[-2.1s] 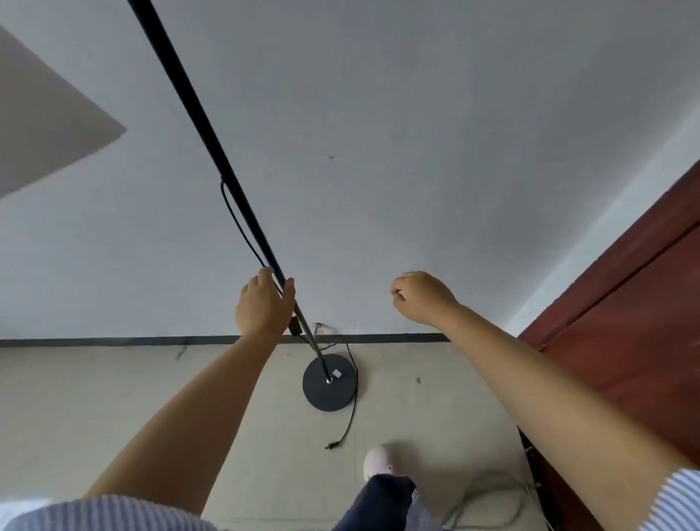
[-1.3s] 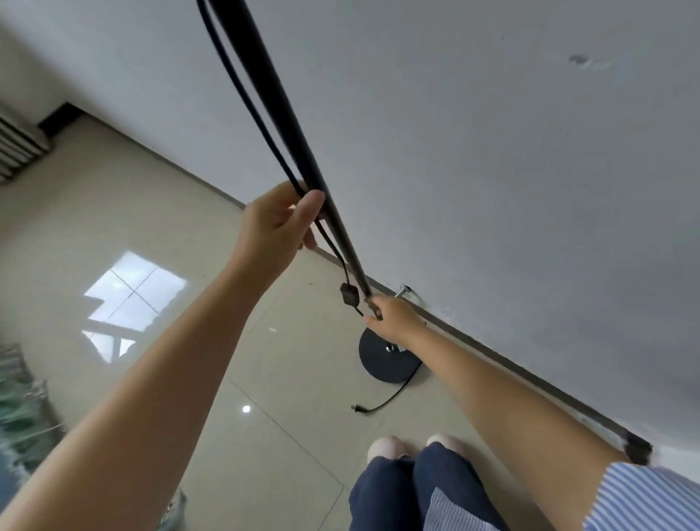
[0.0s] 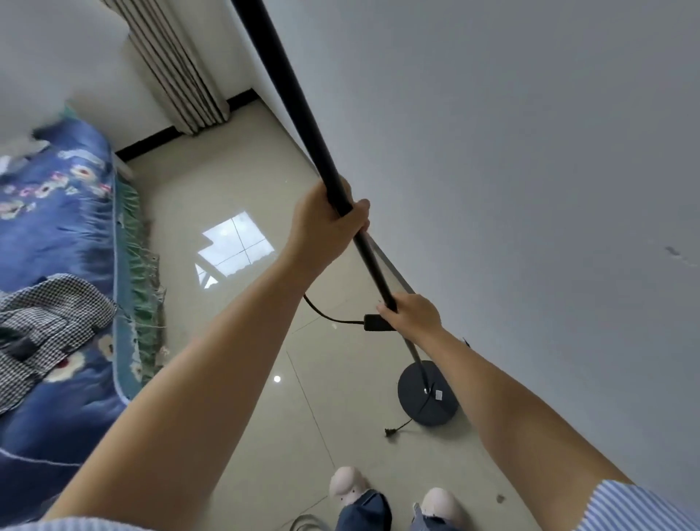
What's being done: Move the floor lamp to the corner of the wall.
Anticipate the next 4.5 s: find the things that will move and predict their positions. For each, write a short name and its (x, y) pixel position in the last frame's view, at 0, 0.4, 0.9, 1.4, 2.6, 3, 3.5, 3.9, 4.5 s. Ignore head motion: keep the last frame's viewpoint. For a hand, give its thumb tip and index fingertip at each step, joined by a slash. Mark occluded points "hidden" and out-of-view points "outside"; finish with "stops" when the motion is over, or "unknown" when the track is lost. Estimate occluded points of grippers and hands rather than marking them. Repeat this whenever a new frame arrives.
black floor lamp: (362, 246) (213, 225) (82, 169) (65, 93) outside outside outside outside outside
black power cord with inline switch: (378, 323) (296, 317) (190, 246) (145, 158) (119, 50) (127, 30) (152, 11) (166, 6) (178, 9)
left hand: (358, 203)/(348, 205) (162, 167)/(151, 167) (13, 109)/outside (5, 36)/outside outside outside outside outside outside
right hand: (380, 305)/(395, 319) (284, 291)/(292, 297) (167, 228)/(167, 223) (125, 141)/(124, 133) (106, 38)/(104, 32) (116, 18)/(115, 13) outside outside outside

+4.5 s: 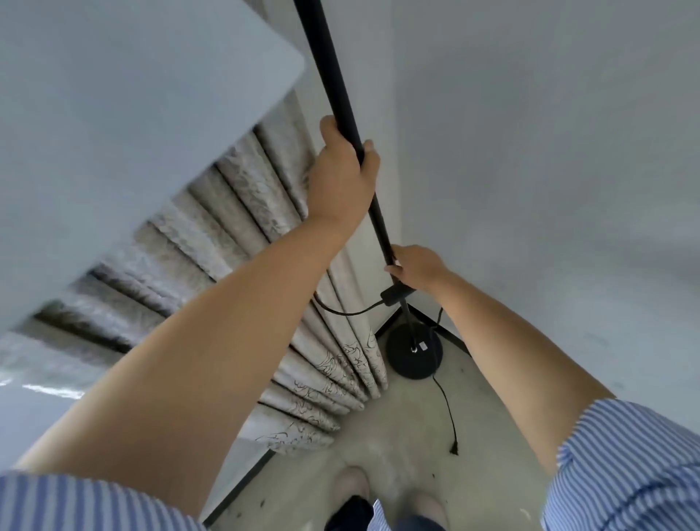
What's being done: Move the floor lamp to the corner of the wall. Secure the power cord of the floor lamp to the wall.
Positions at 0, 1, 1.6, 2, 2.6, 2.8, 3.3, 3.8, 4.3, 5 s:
black floor lamp: (374, 210) (426, 215) stops
black power cord with inline switch: (397, 293) (533, 439) outside outside (608, 363) (567, 337) (496, 307) (492, 298) (493, 297) (516, 323)
left hand: (361, 131)/(323, 110) (433, 427)/(426, 379) outside (572, 462)/(592, 434) (563, 354)/(562, 342) (539, 328)/(530, 338) (471, 311)/(472, 311) (458, 289)/(467, 292) (468, 289)/(466, 297) (490, 309)/(500, 310)
right hand: (385, 265)/(390, 257) (560, 473)/(533, 428) outside outside (650, 378)/(635, 390) (605, 340)/(592, 350) (513, 308)/(509, 305) (507, 304)/(511, 305) (505, 303)/(509, 307) (529, 341)/(522, 339)

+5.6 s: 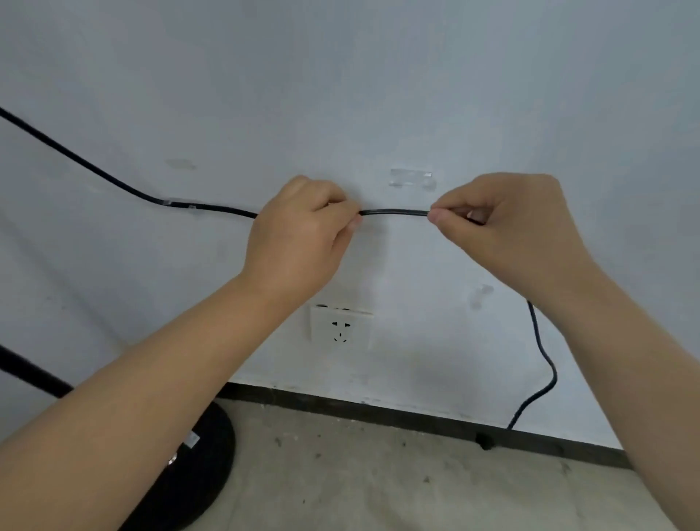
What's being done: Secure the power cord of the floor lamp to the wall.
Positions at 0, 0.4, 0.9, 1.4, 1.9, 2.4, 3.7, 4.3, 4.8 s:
black power cord with inline switch: (388, 211) (394, 189) (406, 174) (449, 192) (469, 226) (459, 259) (470, 288) (465, 276) (479, 273)
left hand: (352, 213)/(346, 218) (350, 202)/(344, 213) (342, 203)/(346, 199) (382, 191)/(400, 183) (426, 240)/(438, 208) (462, 296)/(470, 300) (457, 285)/(487, 298) (473, 275)/(495, 294) (479, 280)/(502, 287)
right hand: (434, 204)/(426, 222) (424, 149)/(420, 153) (438, 145)/(450, 158) (492, 217)/(486, 224) (503, 290)/(497, 303) (478, 351)/(476, 368) (496, 322)/(516, 356) (497, 315)/(498, 331) (493, 325)/(479, 340)

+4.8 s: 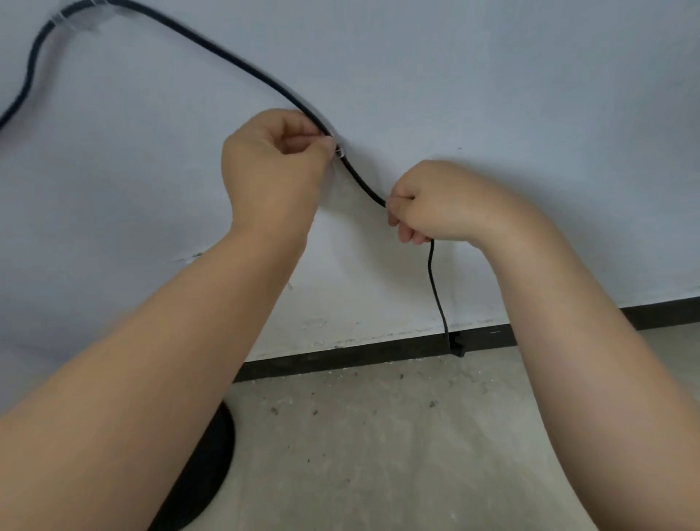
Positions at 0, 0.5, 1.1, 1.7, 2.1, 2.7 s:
black power cord with inline switch: (326, 131) (349, 172) (361, 240) (347, 264) (357, 256) (379, 248)
left hand: (327, 140)/(330, 127) (256, 267)/(285, 225) (305, 393)/(295, 358) (284, 351)/(294, 357) (296, 337)/(303, 338) (275, 347)/(291, 327)
right hand: (391, 199)/(386, 226) (357, 239)/(347, 253) (310, 305)/(302, 336) (313, 305)/(318, 330) (316, 306)/(327, 332) (341, 308)/(349, 331)

